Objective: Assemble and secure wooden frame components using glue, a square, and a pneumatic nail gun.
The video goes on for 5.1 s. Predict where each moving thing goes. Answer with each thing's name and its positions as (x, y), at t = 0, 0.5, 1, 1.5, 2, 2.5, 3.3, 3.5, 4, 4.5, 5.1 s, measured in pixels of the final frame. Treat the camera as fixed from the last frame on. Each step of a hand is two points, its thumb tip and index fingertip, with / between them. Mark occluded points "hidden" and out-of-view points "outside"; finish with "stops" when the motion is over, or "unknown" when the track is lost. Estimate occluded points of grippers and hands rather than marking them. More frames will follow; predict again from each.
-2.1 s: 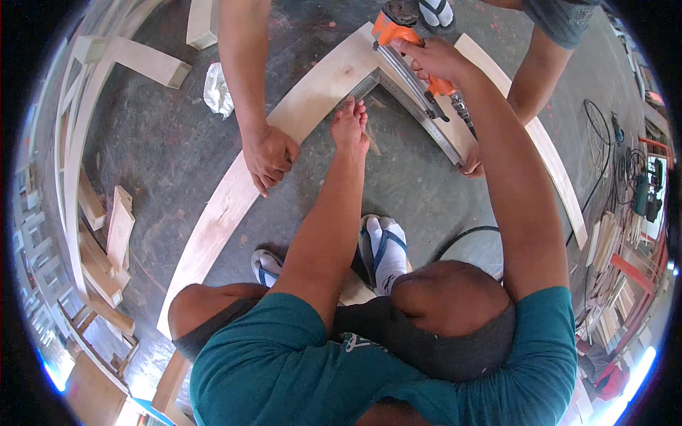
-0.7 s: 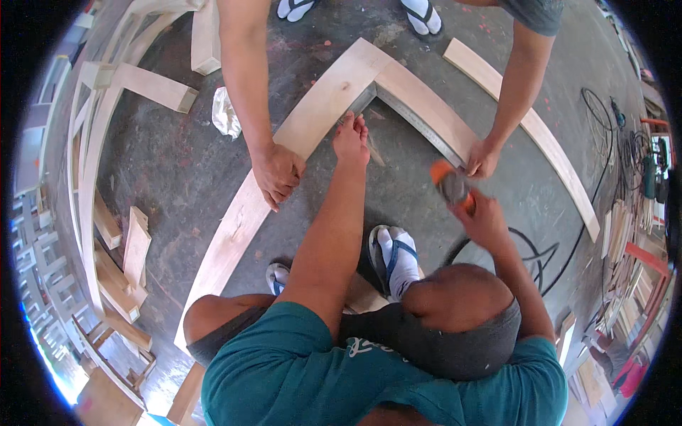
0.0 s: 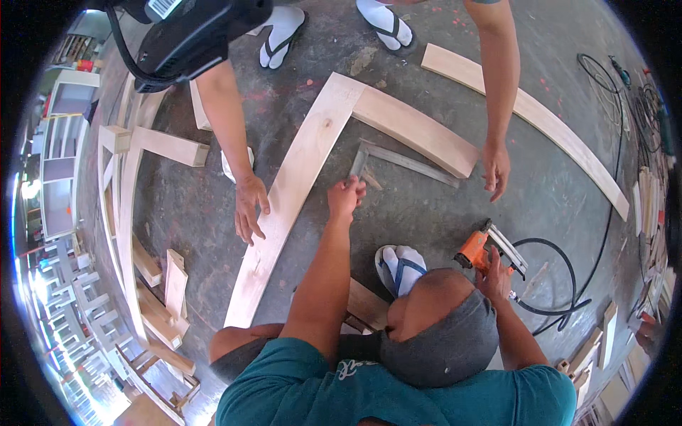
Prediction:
wooden frame with long rail and two legs: (282, 202) (282, 202) (266, 234) (291, 211) (288, 219) (274, 263) (225, 238) (210, 256) (183, 293) (185, 291) (197, 284)
left hand: (353, 176)/(357, 181) (294, 255)/(288, 249) (251, 297)/(242, 279) (260, 269)/(245, 254) (255, 284)/(246, 286) (233, 290)/(240, 301) (202, 309)/(183, 315) (193, 314)/(176, 323) (183, 356)/(169, 367) (299, 369)/(293, 379) (304, 369)/(301, 378)
right hand: (479, 273)/(494, 248) (443, 224)/(445, 206) (325, 203)/(310, 196) (380, 89)/(387, 75) (351, 69)/(364, 67) (384, 43)/(391, 40) outside outside (268, 58)/(263, 37) (181, 197)/(168, 168) (192, 133)/(183, 112)

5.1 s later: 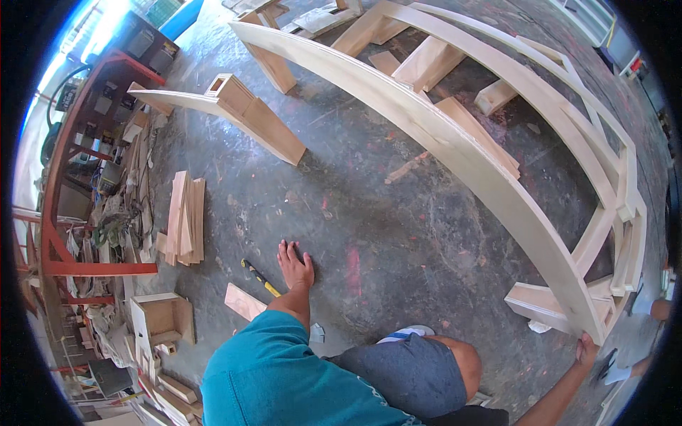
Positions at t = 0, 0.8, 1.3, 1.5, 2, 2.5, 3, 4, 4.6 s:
wooden frame with long rail and two legs: (442, 138) (311, 40) (265, 62) stops
left hand: (306, 255)/(292, 243) (319, 260)/(302, 247) (314, 262)/(298, 248) (307, 258)/(294, 244) (323, 215)/(319, 201) (550, 241)/(573, 235) (377, 324)/(380, 321) (387, 374)/(391, 358) (438, 359)/(443, 348)
right hand: (584, 336)/(597, 316) (358, 65)/(380, 43) (372, 132)/(388, 101) (456, 229)/(465, 201) outside outside outside outside outside

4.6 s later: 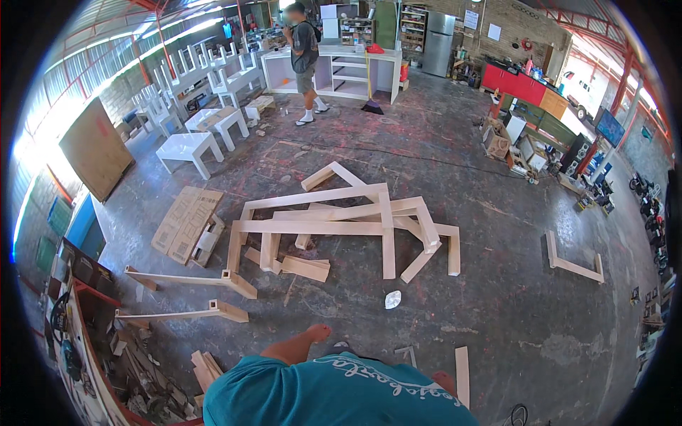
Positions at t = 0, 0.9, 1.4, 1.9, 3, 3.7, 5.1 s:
left hand: (327, 339)/(327, 336) (329, 340)/(330, 343) (331, 341)/(331, 345) (328, 343)/(327, 346) (322, 351)/(323, 353) stops
right hand: (433, 377)/(430, 375) (426, 383)/(425, 379) (423, 392)/(422, 392) (417, 386)/(415, 384) (417, 384)/(415, 379) stops

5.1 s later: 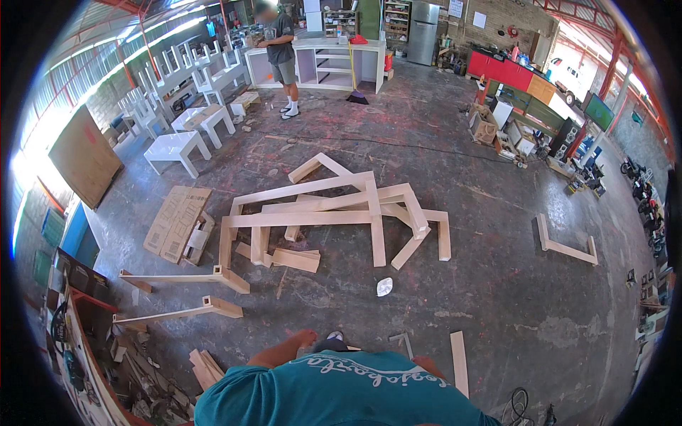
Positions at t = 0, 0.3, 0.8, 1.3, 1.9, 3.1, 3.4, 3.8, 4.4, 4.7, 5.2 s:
left hand: (313, 344)/(316, 341) (311, 343)/(314, 340) (317, 335)/(318, 340) (320, 334)/(319, 340) (319, 339)/(318, 339) (318, 336)/(318, 339) (319, 336)/(320, 340) (321, 333)/(320, 336) (320, 336)/(321, 338) (323, 336)/(322, 339) (310, 344)/(310, 345)
right hand: (412, 369)/(409, 363) (411, 366)/(408, 362) (413, 368)/(410, 362) (413, 364)/(410, 362) (411, 367)/(410, 363) (409, 372)/(408, 366) (412, 363)/(409, 363) (412, 366)/(410, 363) (413, 361)/(409, 359) (413, 353)/(412, 352) (376, 302)/(377, 304)

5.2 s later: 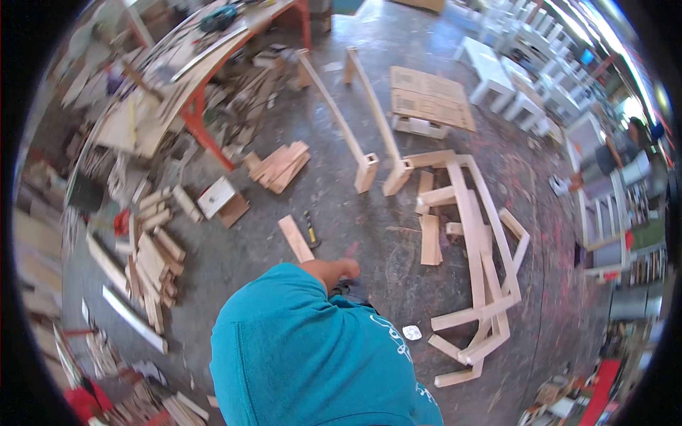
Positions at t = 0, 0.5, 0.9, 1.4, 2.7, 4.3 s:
left hand: (351, 277)/(350, 277) (308, 283)/(306, 285) (281, 332)/(281, 332) (226, 350)/(227, 350) (175, 325)/(179, 326) (177, 251)/(173, 261)
right hand: (410, 345)/(408, 344) (428, 309)/(430, 304) (397, 332)/(398, 328) (343, 356)/(343, 353) (239, 243)/(244, 239) (191, 240)/(194, 229)

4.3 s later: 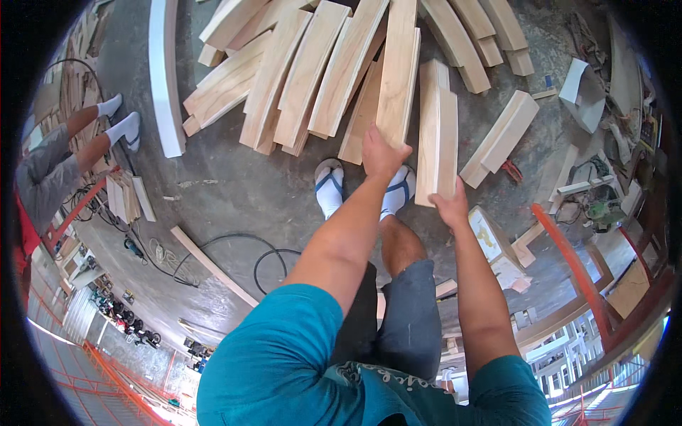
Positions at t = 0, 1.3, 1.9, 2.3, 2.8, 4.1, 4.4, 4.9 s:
notched wooden leg: (399, 72) (399, 367) (432, 363) (420, 359) (405, 380) (376, 350) (379, 358) (379, 358)
notched wooden leg: (437, 133) hidden (279, 317) (298, 332) (283, 350) (338, 329) stops
left hand: (398, 147)/(367, 125) (407, 344)/(420, 334) (451, 349)/(461, 334) (443, 351)/(444, 338) (425, 372)/(428, 364) (377, 342)/(378, 339) (374, 330)/(374, 326) (369, 335)/(370, 332)
right hand: (430, 195)/(452, 176) (367, 12)/(383, 8) (277, 330)/(266, 309) (289, 342)/(287, 329) (295, 357)/(288, 350) (340, 335)/(336, 335) (337, 330)/(333, 330) (343, 327)/(341, 326)

